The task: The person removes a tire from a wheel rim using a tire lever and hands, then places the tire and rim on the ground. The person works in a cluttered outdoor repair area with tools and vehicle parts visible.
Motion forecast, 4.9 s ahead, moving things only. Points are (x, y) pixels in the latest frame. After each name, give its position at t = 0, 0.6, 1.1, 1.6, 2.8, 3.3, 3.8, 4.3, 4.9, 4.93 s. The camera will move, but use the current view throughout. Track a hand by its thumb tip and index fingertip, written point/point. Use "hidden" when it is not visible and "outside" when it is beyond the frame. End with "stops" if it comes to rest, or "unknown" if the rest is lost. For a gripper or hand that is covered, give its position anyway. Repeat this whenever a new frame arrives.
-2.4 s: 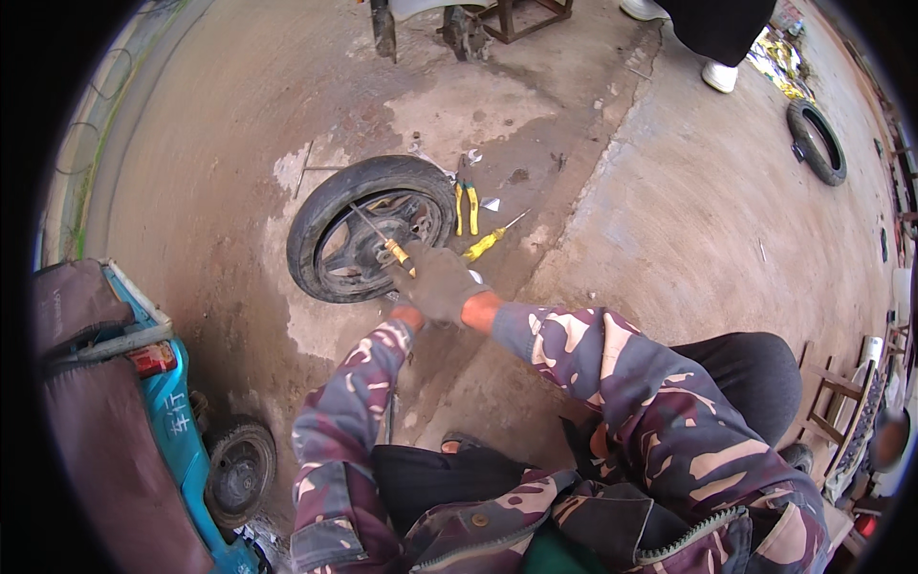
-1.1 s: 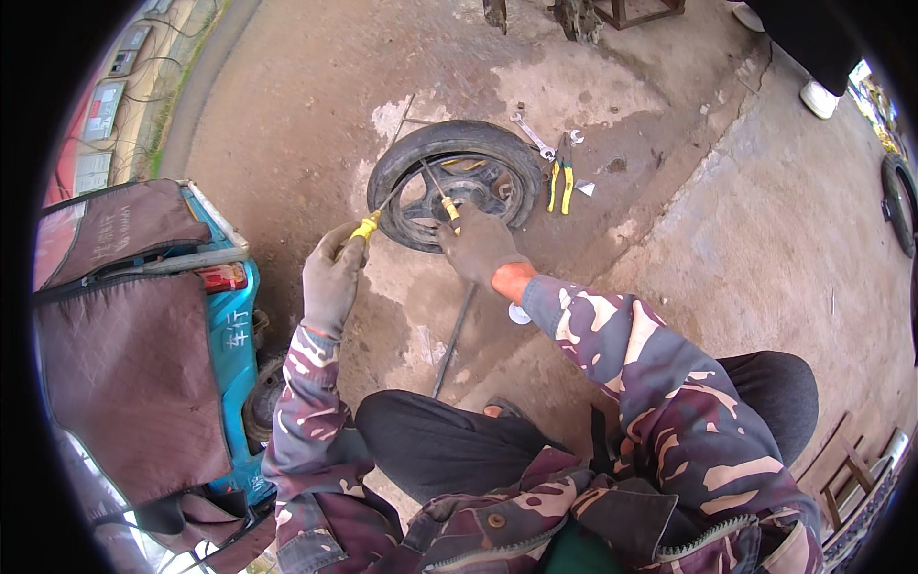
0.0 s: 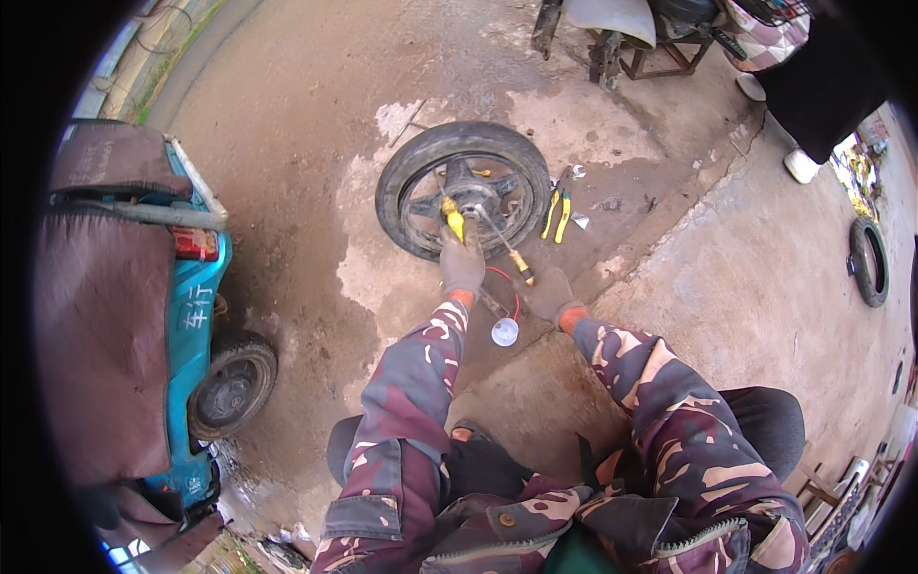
scooter wheel with black tire: (462, 191) (459, 214) (462, 211) (471, 204) (472, 211) (472, 209) (469, 204) (468, 206) stops
screwdriver with orange and black handle: (511, 250) (448, 140) (458, 137) (471, 132) (548, 214) (531, 204) (512, 226) (554, 218) (571, 219) (570, 220)
screwdriver with bright yellow handle: (453, 217) (462, 249) (480, 276) (475, 257) (481, 250) (485, 247) (482, 241) (476, 248) stops
left hand: (473, 223)/(454, 227) (486, 269)/(453, 266) (486, 236)/(443, 211) (491, 215)/(465, 191) (487, 213)/(467, 208) (489, 207)/(466, 208) (484, 197)/(462, 203) (481, 209)/(456, 220) (484, 216)/(455, 225) (484, 217)/(455, 226)
right hand: (510, 274)/(517, 259) (463, 163)/(473, 147) (476, 164)/(483, 147) (486, 165)/(489, 143) (568, 225)/(567, 217) (538, 214)/(541, 205) (503, 253)/(518, 231) (558, 242)/(570, 229) (590, 238)/(598, 237) (591, 238)/(598, 238)

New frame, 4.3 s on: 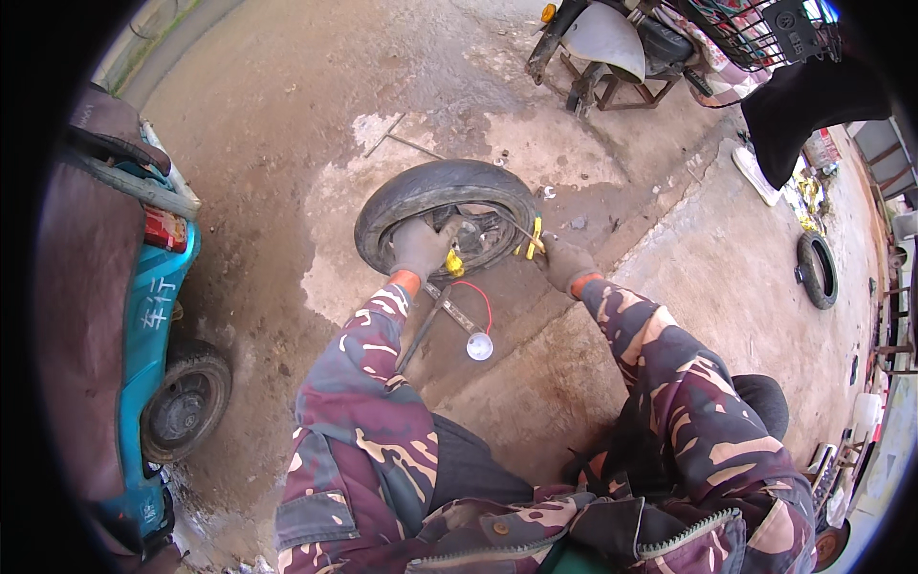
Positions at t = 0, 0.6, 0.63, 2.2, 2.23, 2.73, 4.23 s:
screwdriver with orange and black handle: (528, 235) (556, 233) (555, 233) (490, 245) (489, 243) (569, 205) (546, 227)
left hand: (462, 222)/(433, 233) (465, 229)/(432, 237) (465, 229)/(432, 238) (456, 222)/(428, 225) (455, 223)/(427, 225) (455, 228)/(427, 228) (449, 235)/(422, 233)
right hand: (531, 258)/(541, 247) (576, 250)/(577, 250) (577, 249)/(578, 251) (476, 260)/(488, 258) (473, 258)/(485, 254) (581, 214)/(585, 206) (557, 240)/(560, 248)

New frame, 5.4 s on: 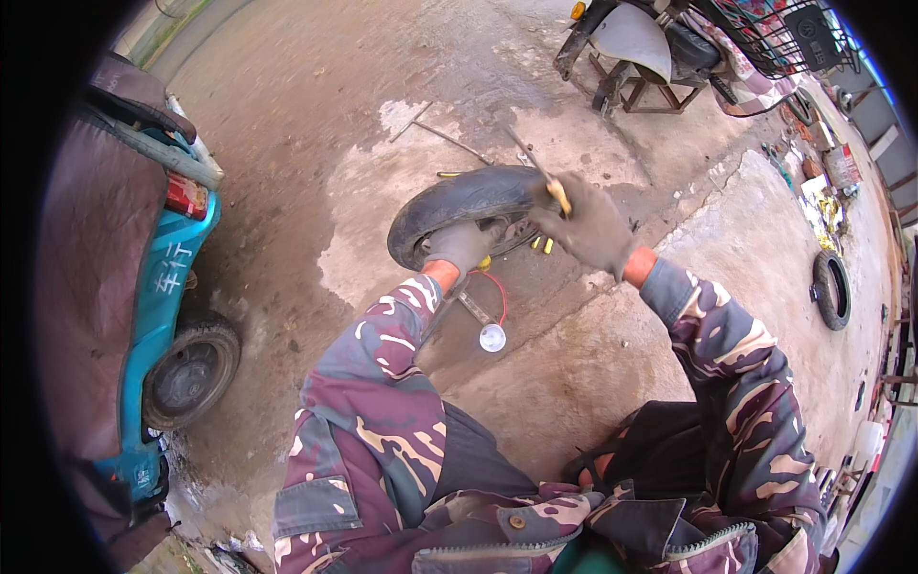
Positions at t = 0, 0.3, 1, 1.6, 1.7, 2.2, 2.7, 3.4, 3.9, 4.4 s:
scooter wheel with black tire: (468, 217) (478, 220) (506, 209) (495, 224) (498, 226) (498, 226) (500, 227) (496, 218) (503, 220) (512, 217)
screwdriver with orange and black handle: (546, 177) (508, 172) (539, 164) (583, 174) (588, 168) (579, 233) (574, 202) (553, 225) (566, 186) (555, 221)
screwdriver with bright yellow handle: (483, 261) (516, 241) (565, 254) stops
left hand: (509, 223)/(478, 227) (527, 248)/(506, 218) (487, 255)/(472, 215) (494, 208)/(466, 174) (492, 208)/(466, 175) (492, 206)/(480, 172) (506, 204)/(493, 173) (502, 185)/(483, 160) (507, 189)/(491, 165) (520, 179)/(503, 150)
right hand: (536, 218)/(538, 191) (523, 220)/(509, 162) (540, 210)/(538, 156) (579, 216)/(579, 185) (586, 213)/(587, 185) (609, 265)/(586, 231) (596, 212)/(590, 224) (560, 256)/(568, 243) (579, 200)/(574, 201) (553, 249)/(563, 239)

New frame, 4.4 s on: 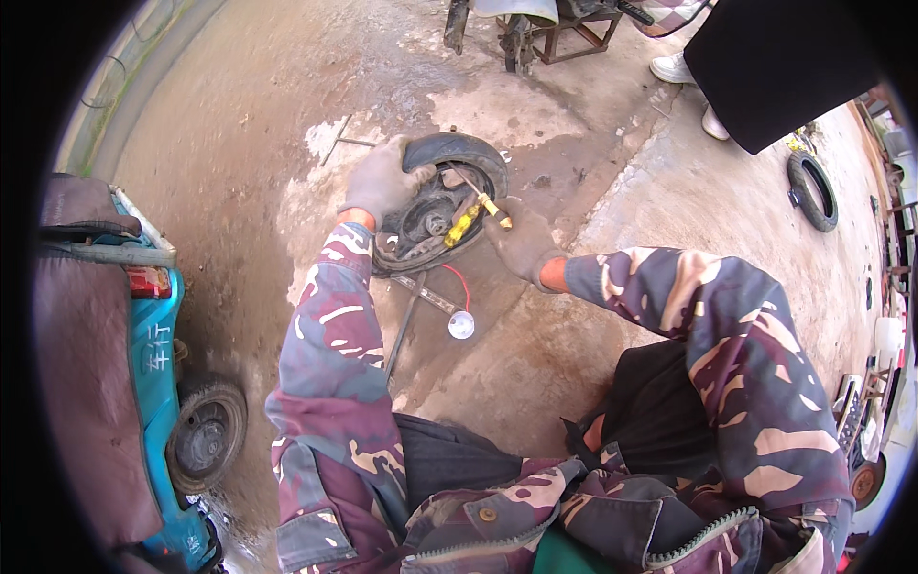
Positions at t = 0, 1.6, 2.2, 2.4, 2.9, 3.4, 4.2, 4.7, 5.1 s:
scooter wheel with black tire: (438, 205) (423, 206) (421, 220) (419, 219) (415, 216) (419, 218) (429, 222) stops
screwdriver with orange and black handle: (482, 197) (474, 201) (532, 196) (533, 196) (531, 154) (524, 144) (478, 158) (463, 182) (437, 233)
left hand: (433, 167)/(412, 144) (392, 173)/(367, 165) (412, 170)/(384, 154) (402, 161)/(374, 151) (389, 152)/(373, 148) (406, 166)/(376, 152) (420, 174)/(393, 158) (422, 177)/(394, 159) (434, 172)/(397, 155)
right hand: (485, 225)/(497, 211) (504, 232)/(504, 217) (558, 217)/(561, 211) (564, 213)/(562, 199) (566, 167)/(561, 156) (561, 155)/(558, 145) (506, 163)/(508, 148) (476, 198)/(488, 193) (422, 272)/(438, 250)

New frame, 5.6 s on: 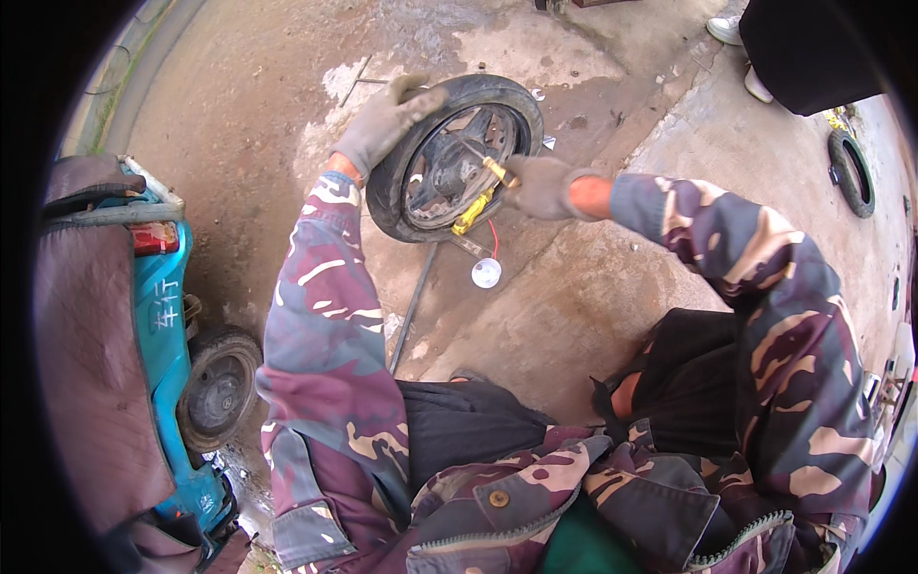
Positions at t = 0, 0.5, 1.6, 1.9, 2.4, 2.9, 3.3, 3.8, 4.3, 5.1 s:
scooter wheel with black tire: (455, 158) (452, 155) (462, 148) (455, 147) (457, 145) (487, 144) (456, 161) (492, 154) (489, 149) (483, 146)
screwdriver with orange and black handle: (486, 161) (482, 112) (471, 133) (464, 152) (476, 146) (502, 152) (512, 180) (571, 157) (571, 92) (535, 88)
left hand: (435, 104)/(418, 88) (427, 140)/(397, 116) (442, 119)/(416, 99) (417, 96)/(395, 94) (405, 79)/(407, 80) (474, 137)/(431, 91) (453, 137)/(418, 116) (464, 150)/(440, 124) (475, 111)/(437, 98) (472, 106)/(438, 97)
right hand: (504, 195)/(506, 174) (512, 122)/(506, 104) (482, 164)/(490, 164) (471, 182)/(478, 158) (484, 173)/(491, 163) (469, 183)/(463, 183) (517, 208)/(524, 212) (603, 181)/(591, 159) (605, 107)/(592, 93) (562, 108)/(569, 111)

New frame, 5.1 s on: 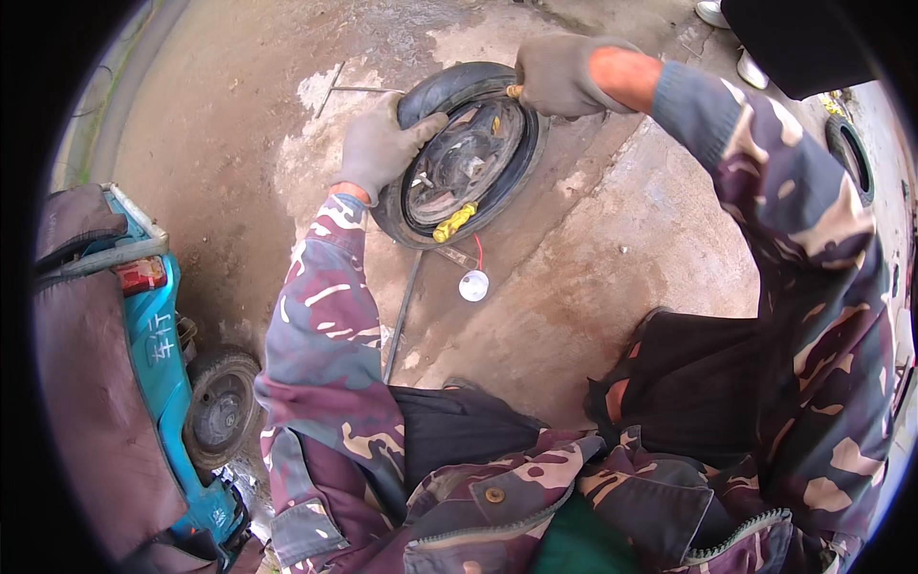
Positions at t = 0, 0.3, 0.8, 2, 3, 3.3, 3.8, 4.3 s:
scooter wheel with black tire: (458, 156) (456, 155) (476, 152) (495, 142) (500, 131) (506, 126) (474, 131) (462, 143)
screwdriver with orange and black handle: (508, 92) (509, 117) (521, 160) (573, 121) (554, 70) (547, 133) (630, 173) (637, 199)
left hand: (442, 116)/(408, 107) (435, 113)/(403, 105) (466, 115)/(427, 94) (472, 134)/(431, 96) (484, 99)/(444, 78) (499, 85)/(451, 59) (414, 102)/(399, 88) (410, 142)/(393, 137)
right hand: (537, 113)/(546, 114) (530, 133)/(531, 123) (510, 198)/(514, 195) (608, 136)/(600, 120) (587, 79)/(589, 78) (539, 166)/(554, 158) (637, 201)/(642, 204) (647, 233)/(651, 232)

